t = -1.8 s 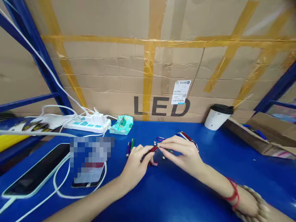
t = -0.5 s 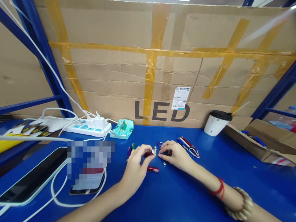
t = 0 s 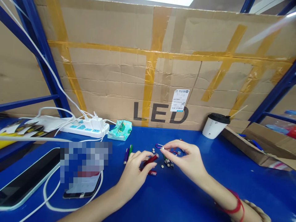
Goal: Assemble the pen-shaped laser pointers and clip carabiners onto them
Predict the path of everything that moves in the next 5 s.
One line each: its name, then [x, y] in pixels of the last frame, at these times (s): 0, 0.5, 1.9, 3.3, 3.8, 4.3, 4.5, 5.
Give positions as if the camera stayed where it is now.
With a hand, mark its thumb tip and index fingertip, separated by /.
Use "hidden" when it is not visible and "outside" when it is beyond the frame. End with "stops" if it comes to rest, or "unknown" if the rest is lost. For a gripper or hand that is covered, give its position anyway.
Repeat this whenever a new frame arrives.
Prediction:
red laser pointer: [151, 160] [149, 157] [157, 166] [146, 153] [145, 154] [145, 155] [144, 157] [146, 160]
red carabiner: hidden hidden hidden hidden hidden [168, 154] [163, 158] [158, 168]
silver end cap with loop: [163, 148] [162, 146] [164, 164] [149, 147] [147, 147] [145, 148] [145, 149] [148, 150]
left hand: [154, 161]/[155, 159] [152, 158]/[154, 157] [156, 167]/[163, 170] [148, 153]/[149, 160] [149, 159]/[150, 159] [150, 162]/[146, 162] [153, 156]/[147, 161] [160, 164]/[150, 164]
right hand: [163, 149]/[163, 149] [165, 149]/[163, 151] [163, 163]/[166, 166] [172, 154]/[168, 151] [169, 158]/[169, 157] [169, 153]/[172, 155] [165, 157]/[167, 158] [161, 168]/[159, 166]

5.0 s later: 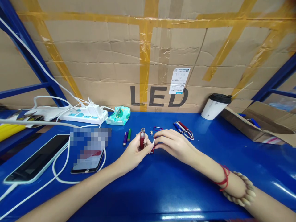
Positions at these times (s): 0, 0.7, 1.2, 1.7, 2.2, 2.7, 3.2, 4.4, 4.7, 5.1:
red laser pointer: [142, 140] [142, 139] [138, 137] [142, 140] [145, 141] [148, 144] [148, 147] [182, 125] stops
green laser pointer: [129, 134] [129, 134] [129, 134] [129, 134] [129, 134] [129, 134] [129, 134] [129, 134] [133, 132] [138, 130]
red carabiner: [153, 147] [151, 155] [150, 146] [151, 147] [157, 132] [153, 137] [158, 142] [188, 134] [194, 133] [194, 133]
silver end cap with loop: [143, 131] [142, 130] [139, 129] [144, 133] [149, 137] [153, 141] [157, 144] hidden hidden hidden
left hand: [155, 143]/[145, 144] [156, 141]/[144, 143] [146, 137]/[139, 141] [149, 140]/[144, 146] [149, 139]/[146, 150] [152, 145]/[151, 150] [152, 147]/[153, 149] [150, 146]/[145, 143] [135, 134]/[132, 133] [136, 132]/[139, 126]
right hand: [156, 146]/[155, 145] [155, 148]/[154, 151] [150, 152]/[147, 134] [152, 150]/[148, 147] [160, 136]/[154, 133] [157, 140]/[150, 136] [154, 148]/[147, 133] [181, 122]/[180, 120] [161, 138]/[158, 135] [159, 147]/[159, 145]

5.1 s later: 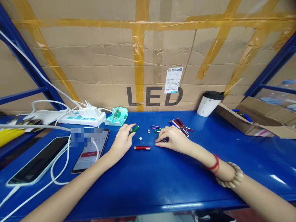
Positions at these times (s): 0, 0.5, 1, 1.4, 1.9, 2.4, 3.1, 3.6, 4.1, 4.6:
green laser pointer: [134, 129] [141, 134] [145, 137] [141, 140] [136, 143] [125, 131] [137, 137] [141, 137] [135, 135] [136, 134]
silver button battery: [156, 142] [154, 138] [151, 137] [151, 138] hidden hidden hidden hidden hidden hidden
left hand: [133, 131]/[137, 126] [143, 136]/[147, 134] [146, 140]/[151, 138] [147, 142]/[151, 140] [147, 144]/[152, 141] [137, 130]/[139, 128] [145, 137]/[148, 134] [144, 138]/[148, 137] [142, 135]/[144, 134] [142, 134]/[143, 128]
right hand: [156, 145]/[155, 143] [154, 139]/[156, 138] [154, 139]/[152, 138] [153, 140]/[151, 139] [151, 142]/[149, 143] [147, 141]/[140, 137] [151, 132]/[151, 132] [151, 137]/[147, 137] [152, 137]/[148, 134] [153, 136]/[152, 136]

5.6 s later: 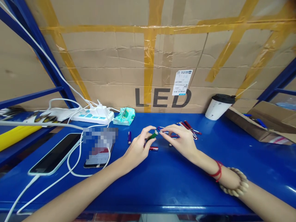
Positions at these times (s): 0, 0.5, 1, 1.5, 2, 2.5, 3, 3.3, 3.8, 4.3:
green laser pointer: [152, 136] [153, 137] [153, 139] [145, 132] [144, 132] [144, 132] [144, 132] [144, 132] [149, 135] [150, 138]
silver end cap with loop: hidden hidden hidden [177, 146] [177, 146] [177, 146] [177, 146] [176, 147] [174, 137] [172, 128]
left hand: [153, 139]/[155, 128] [154, 139]/[158, 135] [154, 141]/[158, 137] [148, 132]/[150, 128] [148, 132]/[150, 130] [149, 132]/[151, 131] [149, 132]/[151, 130] [149, 131]/[150, 130] [153, 135]/[156, 135] [155, 137]/[159, 137]
right hand: [162, 133]/[161, 133] [162, 138]/[158, 136] [160, 140]/[157, 138] [176, 121]/[173, 120] [170, 133]/[168, 132] [159, 136]/[155, 128] [168, 133]/[166, 129] [173, 155]/[168, 148] [170, 133]/[164, 129] [169, 129]/[167, 128]

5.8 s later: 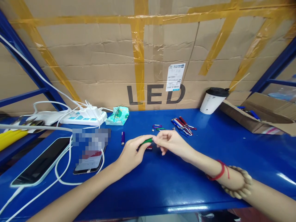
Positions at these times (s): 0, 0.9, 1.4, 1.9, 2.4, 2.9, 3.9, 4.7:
green laser pointer: [147, 141] [150, 148] [145, 140] [138, 130] [138, 128] [140, 131] [137, 136] [136, 136]
green carabiner: [161, 130] [161, 130] [161, 130] [161, 130] [161, 130] [167, 131] [155, 139] [148, 139]
silver end cap with loop: [154, 139] [152, 138] [151, 137] [141, 126] [140, 126] [143, 128] [140, 127] [135, 128]
left hand: [149, 142]/[156, 138] [148, 147]/[148, 152] [148, 140]/[149, 138] [142, 130]/[140, 137] [140, 128]/[140, 138] [143, 130]/[142, 140] [150, 135]/[141, 138] [145, 135]/[140, 137]
right hand: [152, 140]/[158, 144] [154, 146]/[157, 154] [157, 131]/[161, 141] [169, 134]/[167, 133] [165, 131]/[162, 126] [165, 133]/[165, 132] [156, 139]/[152, 134] [151, 145]/[151, 143]

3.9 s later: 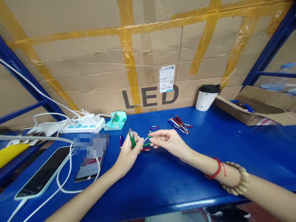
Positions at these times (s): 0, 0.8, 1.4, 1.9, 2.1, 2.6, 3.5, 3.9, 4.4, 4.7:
green laser pointer: [133, 139] [132, 139] [135, 140] [133, 140] [133, 141] [136, 143] [143, 145] [142, 144] [147, 147] [147, 134]
green carabiner: [148, 141] [143, 141] [147, 143] [149, 144] [149, 145] [147, 148] [145, 140] [148, 137] [150, 145] [159, 138]
silver end cap with loop: [130, 131] [130, 132] [134, 132] [131, 131] [133, 132] [137, 135] [146, 141] [145, 141] hidden hidden
left hand: [145, 137]/[136, 141] [140, 138]/[135, 140] [143, 139]/[141, 144] [144, 139]/[137, 141] [141, 139]/[137, 143] [143, 141]/[138, 146] [147, 146]/[148, 154] [145, 145]/[144, 155] [145, 143]/[146, 153] [141, 137]/[142, 136]
right hand: [150, 141]/[147, 136] [147, 147]/[147, 145] [148, 144]/[147, 144] [147, 148]/[144, 141] [147, 150]/[142, 140] [147, 149]/[144, 144] [151, 143]/[142, 137] [152, 141]/[144, 135] [147, 150]/[139, 139] [154, 132]/[148, 131]

